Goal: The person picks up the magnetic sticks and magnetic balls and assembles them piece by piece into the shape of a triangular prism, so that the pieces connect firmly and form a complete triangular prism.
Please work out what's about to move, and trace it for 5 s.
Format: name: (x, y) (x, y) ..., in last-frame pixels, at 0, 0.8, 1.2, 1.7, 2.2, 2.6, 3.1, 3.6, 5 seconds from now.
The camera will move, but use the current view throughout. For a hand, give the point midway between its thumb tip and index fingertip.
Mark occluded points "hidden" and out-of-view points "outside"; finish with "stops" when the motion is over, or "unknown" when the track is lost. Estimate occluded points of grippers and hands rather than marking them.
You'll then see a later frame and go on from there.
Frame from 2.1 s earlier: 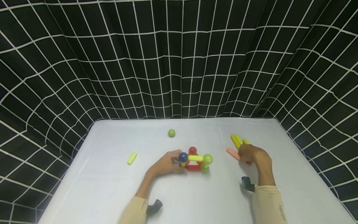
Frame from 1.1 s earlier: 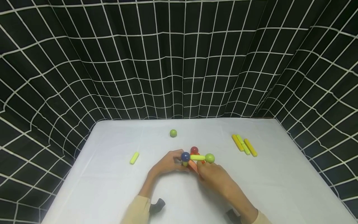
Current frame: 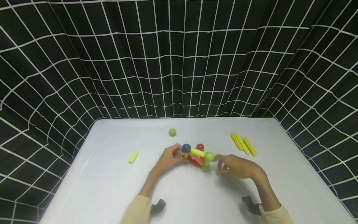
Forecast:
long orange magnetic stick: (196, 159) (194, 149) (196, 148) stops
left hand: (191, 158) (193, 155) stops
right hand: (217, 173) (212, 162) (206, 154) (206, 153) (206, 154) (207, 154) (208, 153) (208, 153) (248, 146)

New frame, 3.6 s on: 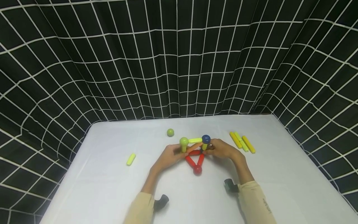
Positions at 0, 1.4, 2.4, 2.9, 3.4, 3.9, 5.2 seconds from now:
short lime magnetic stick: (244, 146) hidden (205, 163) (198, 164) stops
green magnetic ball: (170, 133) (170, 133) (170, 133) (170, 133) (170, 133) (170, 133) (199, 158)
left hand: (192, 152) (192, 152) (192, 152) (192, 152) (192, 152) (190, 149) (205, 160)
right hand: (206, 153) (246, 144) (208, 165) (200, 168) (216, 162) (205, 152) (205, 152)

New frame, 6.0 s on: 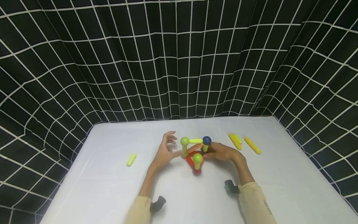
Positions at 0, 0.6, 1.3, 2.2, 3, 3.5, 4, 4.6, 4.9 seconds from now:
short lime magnetic stick: (238, 139) (235, 137) (231, 135) (201, 151) stops
short lime magnetic stick: (131, 160) (131, 160) (131, 160) (131, 160) (131, 160) (131, 160) (131, 159) (187, 153) (191, 152)
left hand: (185, 143) (191, 153) (192, 154) (191, 155) (191, 154) (186, 150) (137, 160) (191, 153) (196, 152)
right hand: (206, 154) (238, 137) (236, 136) (203, 155) (202, 152) (205, 155) stops

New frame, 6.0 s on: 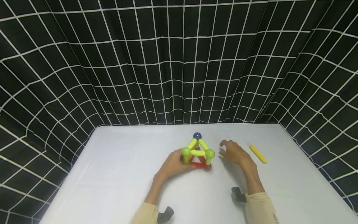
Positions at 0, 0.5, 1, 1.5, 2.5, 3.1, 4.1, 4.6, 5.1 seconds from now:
short lime magnetic stick: (208, 161) (206, 155) (207, 154) (207, 154) (207, 154) (207, 155) (186, 158) stops
short lime magnetic stick: (203, 144) (199, 141) (199, 141) (198, 141) (199, 141) (200, 140) (198, 151) stops
short lime magnetic stick: (198, 153) (198, 150) (198, 150) (197, 150) (198, 150) (198, 149) (192, 143) stops
green magnetic ball: (210, 154) (208, 147) (208, 147) (208, 147) (208, 147) (209, 147) (187, 151) stops
long yellow magnetic stick: hidden hidden (212, 163) (198, 160) (198, 157) (198, 156) (193, 146) stops
long yellow magnetic stick: (258, 154) (258, 154) (258, 154) (258, 154) (258, 154) (258, 154) (258, 154) (258, 154) (250, 159)
right hand: (224, 151) (238, 153) (221, 169) (202, 164) (210, 167) (211, 162) (223, 174) (257, 156) (254, 157)

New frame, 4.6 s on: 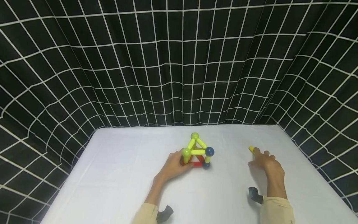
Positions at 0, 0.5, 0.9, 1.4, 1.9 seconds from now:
long yellow magnetic stick: (255, 152) (249, 159) (225, 166) (199, 164) hidden
right hand: (257, 157) (253, 158) (235, 171) (206, 172) unknown

